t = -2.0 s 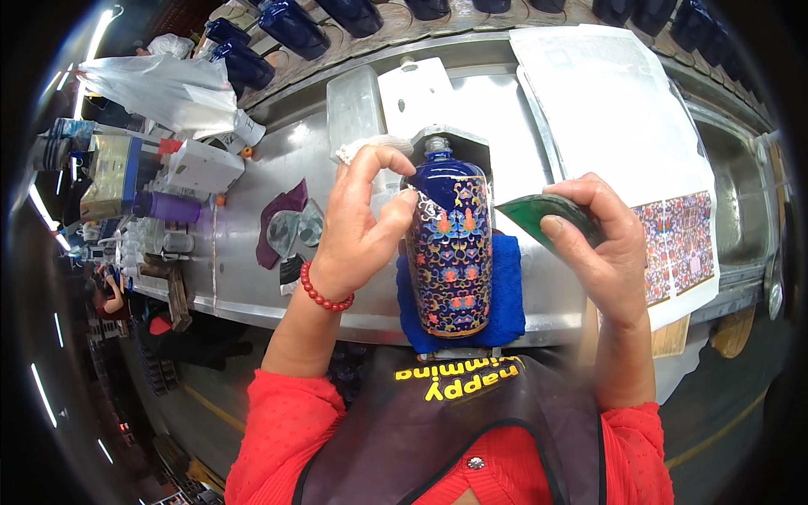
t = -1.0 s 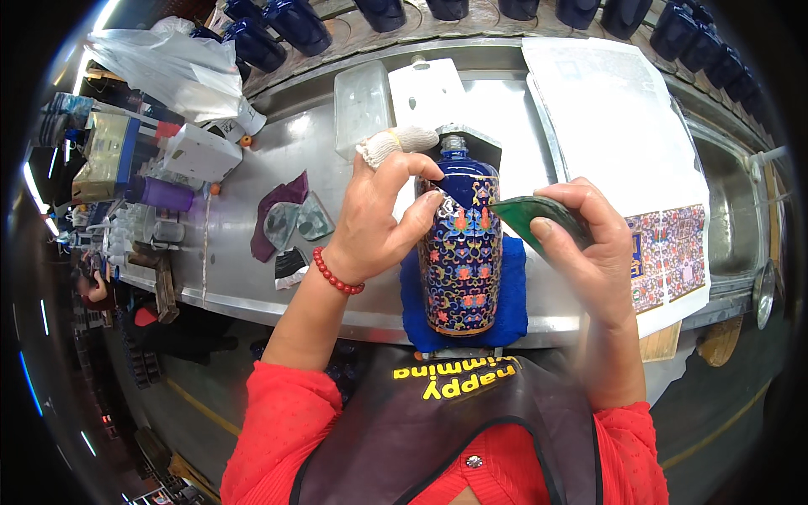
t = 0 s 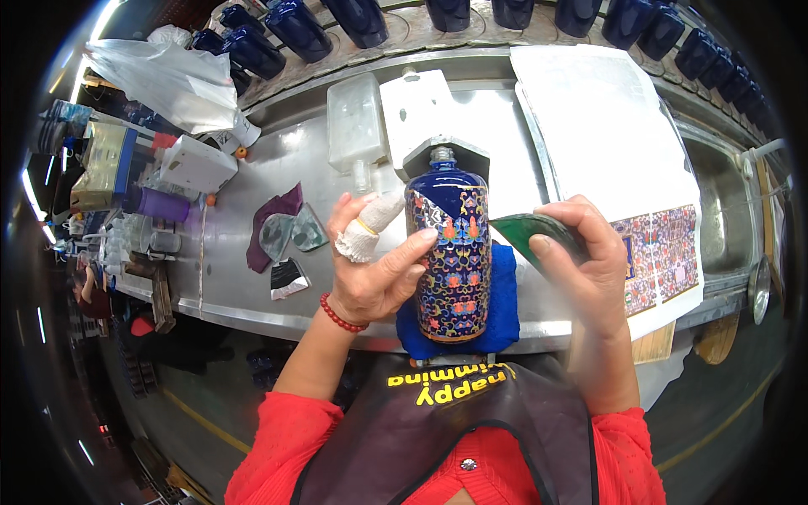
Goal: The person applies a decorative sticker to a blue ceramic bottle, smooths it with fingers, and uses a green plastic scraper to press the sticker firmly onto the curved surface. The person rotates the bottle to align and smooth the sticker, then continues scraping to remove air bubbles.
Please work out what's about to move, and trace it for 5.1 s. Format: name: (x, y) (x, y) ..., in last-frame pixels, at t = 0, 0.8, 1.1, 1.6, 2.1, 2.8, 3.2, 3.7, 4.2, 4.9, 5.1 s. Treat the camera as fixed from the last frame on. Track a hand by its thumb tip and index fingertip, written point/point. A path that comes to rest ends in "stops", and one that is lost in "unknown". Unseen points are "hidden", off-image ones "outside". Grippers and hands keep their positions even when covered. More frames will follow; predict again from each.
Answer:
green plastic scraper: (534, 235) (541, 237) (543, 236) (540, 235) (542, 236) (545, 238) (570, 247) (709, 277) (715, 280) (722, 284) (723, 285)
left hand: (425, 266)/(430, 234) (429, 216)/(430, 209) (440, 188)/(445, 183) (445, 254)/(444, 209) (446, 260)/(444, 214) (456, 268)/(447, 222) (457, 285)/(441, 235) (370, 316)/(359, 296) (340, 304)/(338, 290) (321, 305)/(319, 285) (310, 306)/(305, 284)

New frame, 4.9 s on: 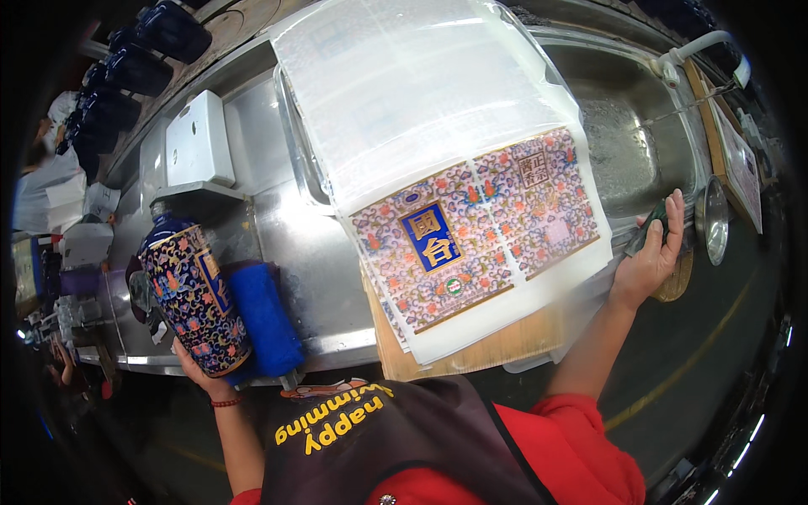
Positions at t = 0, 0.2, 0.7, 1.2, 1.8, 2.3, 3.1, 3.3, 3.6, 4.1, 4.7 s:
left hand: (189, 341)/(184, 322) (185, 342)/(179, 322) (183, 344)/(179, 324) (192, 333)/(200, 322) (198, 332)/(208, 320) (202, 332)/(211, 321) (200, 335)/(211, 324) (194, 334)/(207, 323) (202, 338)/(191, 316) (189, 343)/(201, 327) (189, 345)/(201, 329)

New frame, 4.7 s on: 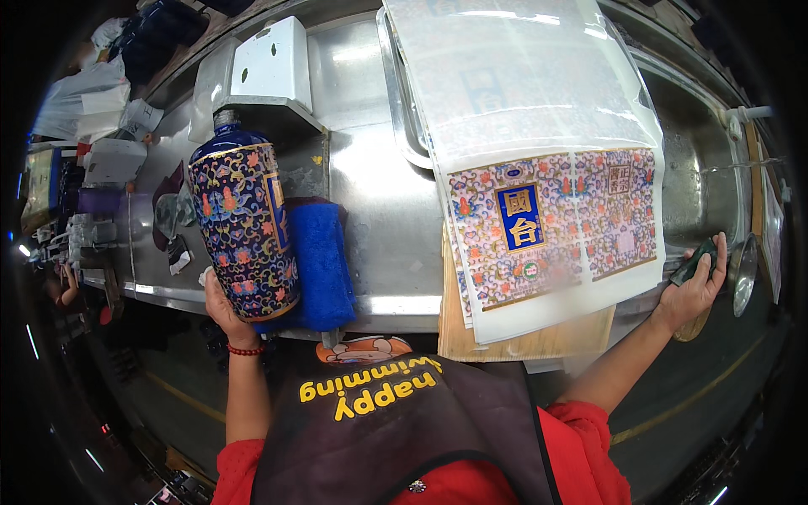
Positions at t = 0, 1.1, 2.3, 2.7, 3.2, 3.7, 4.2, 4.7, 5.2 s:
green plastic scraper: (693, 263) (687, 265) (454, 216) (297, 192) (269, 161) (280, 170) (249, 181) (245, 194) (268, 140)
left hand: (214, 281)/(230, 266) (233, 275)/(247, 265) (208, 172)/(213, 144) (216, 162)/(226, 141) (213, 191)/(220, 169) (221, 213)/(230, 188) (206, 200)/(225, 184) (204, 197)/(219, 179) (206, 177)/(212, 149)
right hand: (707, 255)/(720, 237) (710, 253)/(717, 236) (462, 221)/(482, 123) (295, 184)/(300, 144) (294, 173)/(242, 142) (310, 178)/(256, 143) (276, 189)/(230, 165) (277, 190)/(235, 177) (266, 141)/(262, 102)

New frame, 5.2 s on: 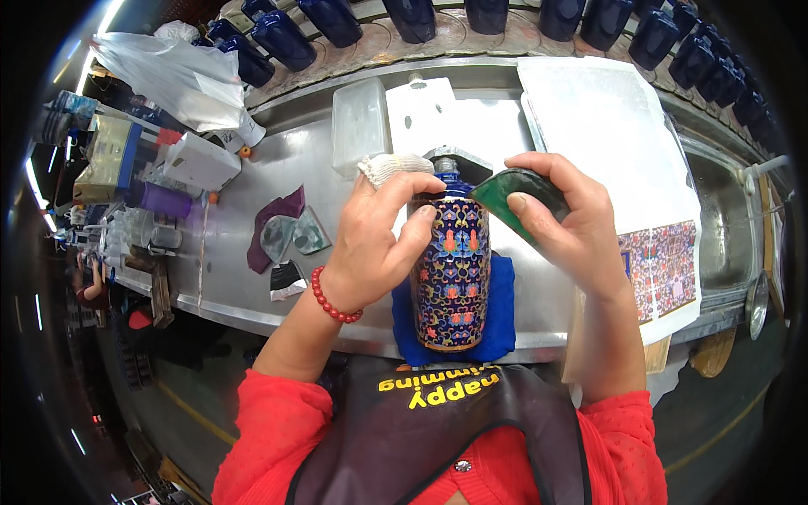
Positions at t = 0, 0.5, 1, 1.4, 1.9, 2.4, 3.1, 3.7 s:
green plastic scraper: (515, 201) (505, 201) (505, 195) (517, 203) (524, 217) (523, 217) (517, 211) (528, 227)
left hand: (422, 212)/(435, 188) (421, 215)/(434, 195) (432, 208)/(441, 191) (431, 209)/(434, 200) (439, 207)/(437, 189) (435, 205)/(433, 190) (420, 203)/(418, 190) (430, 213)/(427, 201)
right hand: (514, 201)/(511, 169) (507, 192)/(499, 165) (506, 189)/(495, 159) (519, 196)/(510, 166) (522, 215)/(517, 181) (522, 214)/(519, 183) (517, 217)/(513, 181) (530, 223)/(527, 190)

